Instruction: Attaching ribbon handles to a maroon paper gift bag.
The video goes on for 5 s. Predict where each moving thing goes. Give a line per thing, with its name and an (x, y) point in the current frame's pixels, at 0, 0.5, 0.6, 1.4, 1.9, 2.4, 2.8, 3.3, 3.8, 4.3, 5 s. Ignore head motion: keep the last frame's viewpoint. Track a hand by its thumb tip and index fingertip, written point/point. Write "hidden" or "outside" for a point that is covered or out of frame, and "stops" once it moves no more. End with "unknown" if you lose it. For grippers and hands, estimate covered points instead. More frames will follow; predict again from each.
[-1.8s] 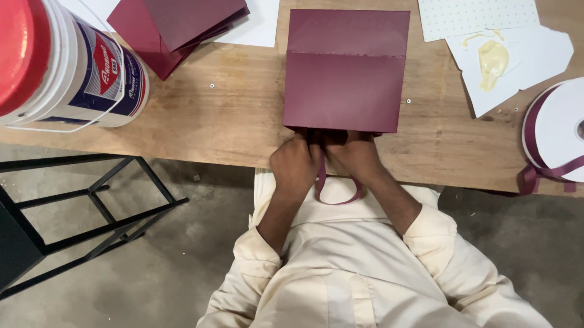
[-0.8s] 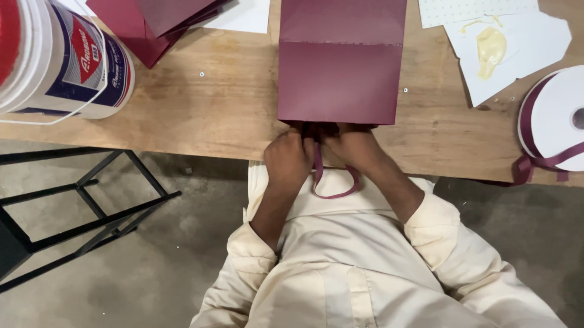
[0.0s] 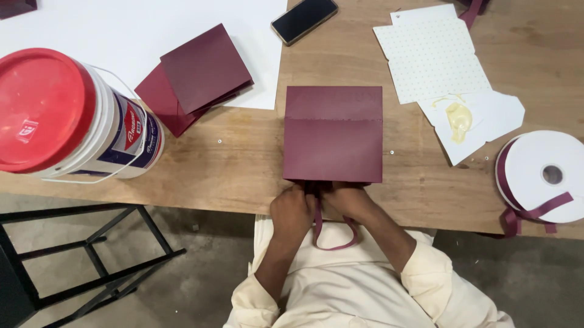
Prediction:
maroon paper gift bag: (333, 135) (333, 132) (333, 132) (339, 135) (341, 145) (338, 143) (337, 144) (336, 146) (331, 135) stops
maroon ribbon handle: (335, 248) (331, 245) (331, 244) (325, 246) (322, 252) (329, 253) (329, 255) (330, 251) (338, 240) (325, 247) (321, 245)
left hand: (309, 194)/(302, 196) (309, 192)/(301, 196) (308, 192)/(300, 195) (311, 196)/(305, 185) (313, 207)/(306, 191) (327, 211)/(302, 205) (329, 218)/(303, 190) (292, 221)/(268, 191) (327, 222)/(314, 189) (327, 211)/(319, 188) (312, 202)/(305, 198)
right hand: (320, 188)/(322, 176) (318, 188)/(328, 173) (317, 189)/(327, 173) (319, 197)/(329, 178) (323, 210)/(324, 184) (339, 220)/(341, 195) (416, 211)/(433, 199) (406, 195)/(430, 180) (376, 215)/(387, 199) (320, 224)/(338, 185) (326, 220)/(336, 189)

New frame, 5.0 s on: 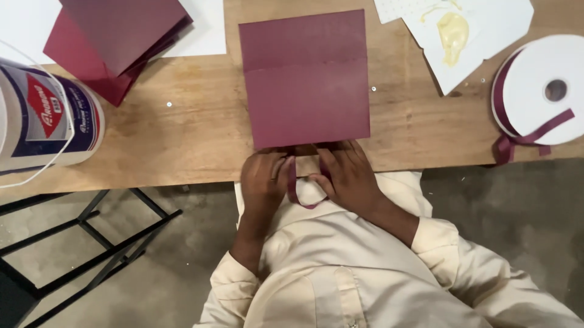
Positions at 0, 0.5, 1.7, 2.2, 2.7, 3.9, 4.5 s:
maroon paper gift bag: (306, 80) (287, 77) (282, 73) (284, 73) (244, 104) (287, 86) (288, 87)
maroon ribbon handle: (308, 206) (314, 202) (334, 196) (334, 197) (248, 177) (256, 174) (258, 173)
maroon ribbon strip: (543, 129) (543, 129) (583, 118) outside outside (411, 131) (411, 130)
left hand: (292, 160)/(284, 157) (296, 166)/(290, 149) (303, 147)/(305, 127) (288, 140)/(284, 123) (251, 135)/(244, 111) (361, 133)/(353, 109) (363, 136)/(352, 115)
right hand: (311, 178)/(319, 142) (392, 152)/(411, 144) outside outside outside (385, 120)/(443, 91) (386, 120)/(440, 92)

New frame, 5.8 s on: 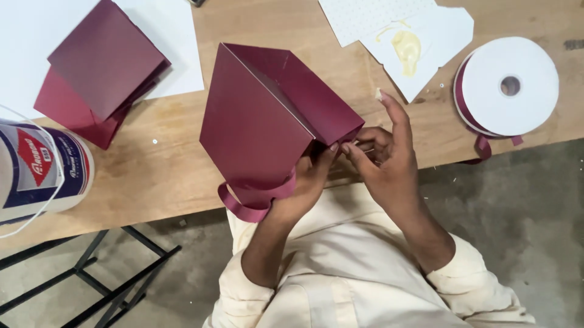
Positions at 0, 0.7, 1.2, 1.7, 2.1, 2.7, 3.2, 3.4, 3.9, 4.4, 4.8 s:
maroon paper gift bag: (272, 117) (236, 100) (250, 127) (244, 95) (249, 108) (241, 115) (239, 113) (238, 116) (234, 116) (236, 116) (240, 106)
maroon ribbon handle: (246, 208) (227, 180) (231, 174) (224, 179) (243, 181) (244, 207) (292, 210) stops
maroon ribbon strip: (354, 146) (321, 145) (314, 167) (298, 170) (293, 188) (299, 182) (323, 196) (325, 199) (324, 200) (323, 199) (320, 193)
left hand: (333, 148)/(336, 144) (292, 126)/(282, 122) (280, 150)/(281, 140) (282, 178)/(281, 166) (287, 164)/(281, 158) (272, 161)/(269, 157) (280, 167)/(277, 159) (280, 168)/(276, 155) (280, 169)/(277, 157) (279, 166)/(274, 154) (277, 165)/(273, 160)
right hand: (348, 147)/(382, 94) (340, 161)/(359, 116) (325, 185)/(335, 142) (308, 164)/(296, 135) (289, 151)/(283, 150) (303, 179)/(301, 165) (403, 105)/(426, 74) (405, 96)/(424, 66) (402, 97)/(413, 75) (401, 101)/(410, 87) (384, 137)/(382, 122)

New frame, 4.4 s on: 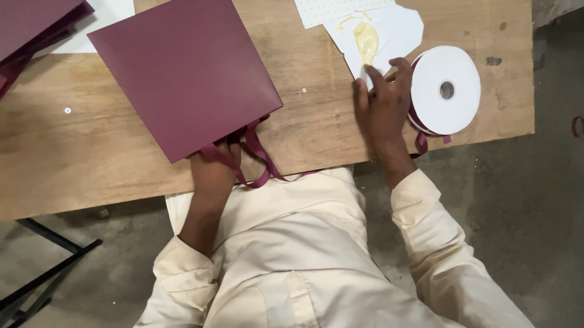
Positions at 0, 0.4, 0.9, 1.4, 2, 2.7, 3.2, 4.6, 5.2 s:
maroon paper gift bag: (185, 77) (188, 67) (199, 74) (204, 79) (204, 86) (211, 83) (217, 81) (206, 79) (208, 74)
maroon ribbon handle: (254, 184) (254, 184) (248, 178) (252, 172) (246, 171) (248, 170) (252, 168) (249, 174) (251, 189)
maroon ribbon strip: (278, 176) (275, 170) (263, 161) (272, 171) (271, 178) (271, 177) (273, 175) (264, 164) (265, 169)
left hand: (233, 139)/(228, 125) (230, 138)/(226, 132) (233, 137)/(229, 131) (233, 148)/(233, 145) (236, 146)/(233, 146) (239, 144)/(236, 148) (238, 145)/(236, 145) (238, 142)/(233, 137) (247, 158)/(241, 140)
right hand: (359, 82)/(369, 69) (344, 114)/(343, 99) (263, 135)/(253, 112) (260, 130)/(255, 116) (257, 129)/(255, 116) (263, 134)/(259, 124) (270, 132)/(265, 124) (261, 133)/(262, 113) (265, 162)/(264, 135)

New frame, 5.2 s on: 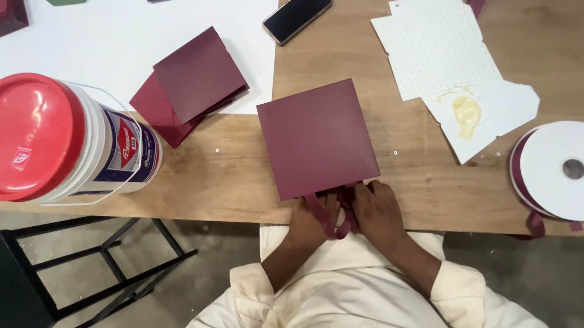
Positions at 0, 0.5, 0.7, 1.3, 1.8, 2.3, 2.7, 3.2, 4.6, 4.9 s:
maroon ribbon handle: (337, 234) (339, 235) (340, 235) (334, 237) (341, 196) (308, 105) (308, 108) (313, 135) stops
maroon ribbon strip: (351, 219) (351, 220) (351, 220) (359, 226) (359, 226) (359, 226) (359, 226) (359, 226) (339, 228) (336, 227)
left hand: (336, 206)/(333, 190) (339, 207)/(335, 187) (339, 206)/(333, 183) (321, 234)/(305, 223) (339, 184)/(332, 171) (303, 98)/(299, 71) (307, 107)/(300, 75) (338, 168)/(331, 157) (276, 257)/(280, 262) (312, 248)/(315, 246)
right hand: (352, 212)/(355, 188) (355, 202)/(353, 186) (353, 199)/(355, 183) (376, 194)/(396, 187) (392, 176)/(410, 163) (391, 180)/(404, 163) (389, 181)/(401, 164) (389, 179)/(403, 163) (364, 205)/(395, 168) (339, 235)/(348, 199)

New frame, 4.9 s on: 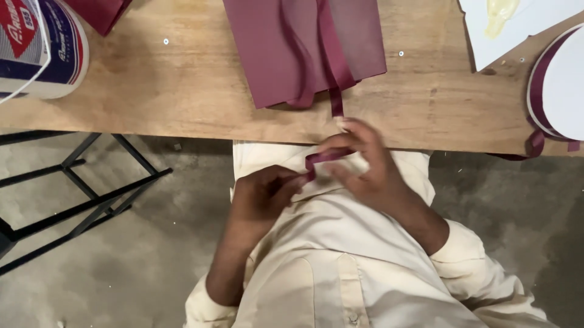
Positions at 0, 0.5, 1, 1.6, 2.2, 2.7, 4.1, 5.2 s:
maroon paper gift bag: (306, 46) (306, 46) (311, 44) (343, 46) (339, 48) (338, 48) (335, 51) (328, 51)
maroon ribbon handle: (299, 18) (299, 18) (316, 14) (319, 8) (322, 11) (323, 13) (323, 24) (316, 25)
maroon ribbon strip: (327, 156) (329, 155) (330, 149) (346, 128) (341, 136) (343, 133) (347, 137) (338, 132)
left hand: (298, 180)/(301, 177) (296, 136)/(290, 116) (287, 123)/(286, 115) (325, 119)/(316, 103) (326, 124)/(322, 103) stops
right hand: (331, 165)/(346, 120) (331, 146)/(344, 114) (336, 140)/(349, 112) (355, 133)/(389, 98) (351, 136)/(379, 97) (353, 131)/(379, 89) (349, 123)/(382, 76) (344, 121)/(377, 78)

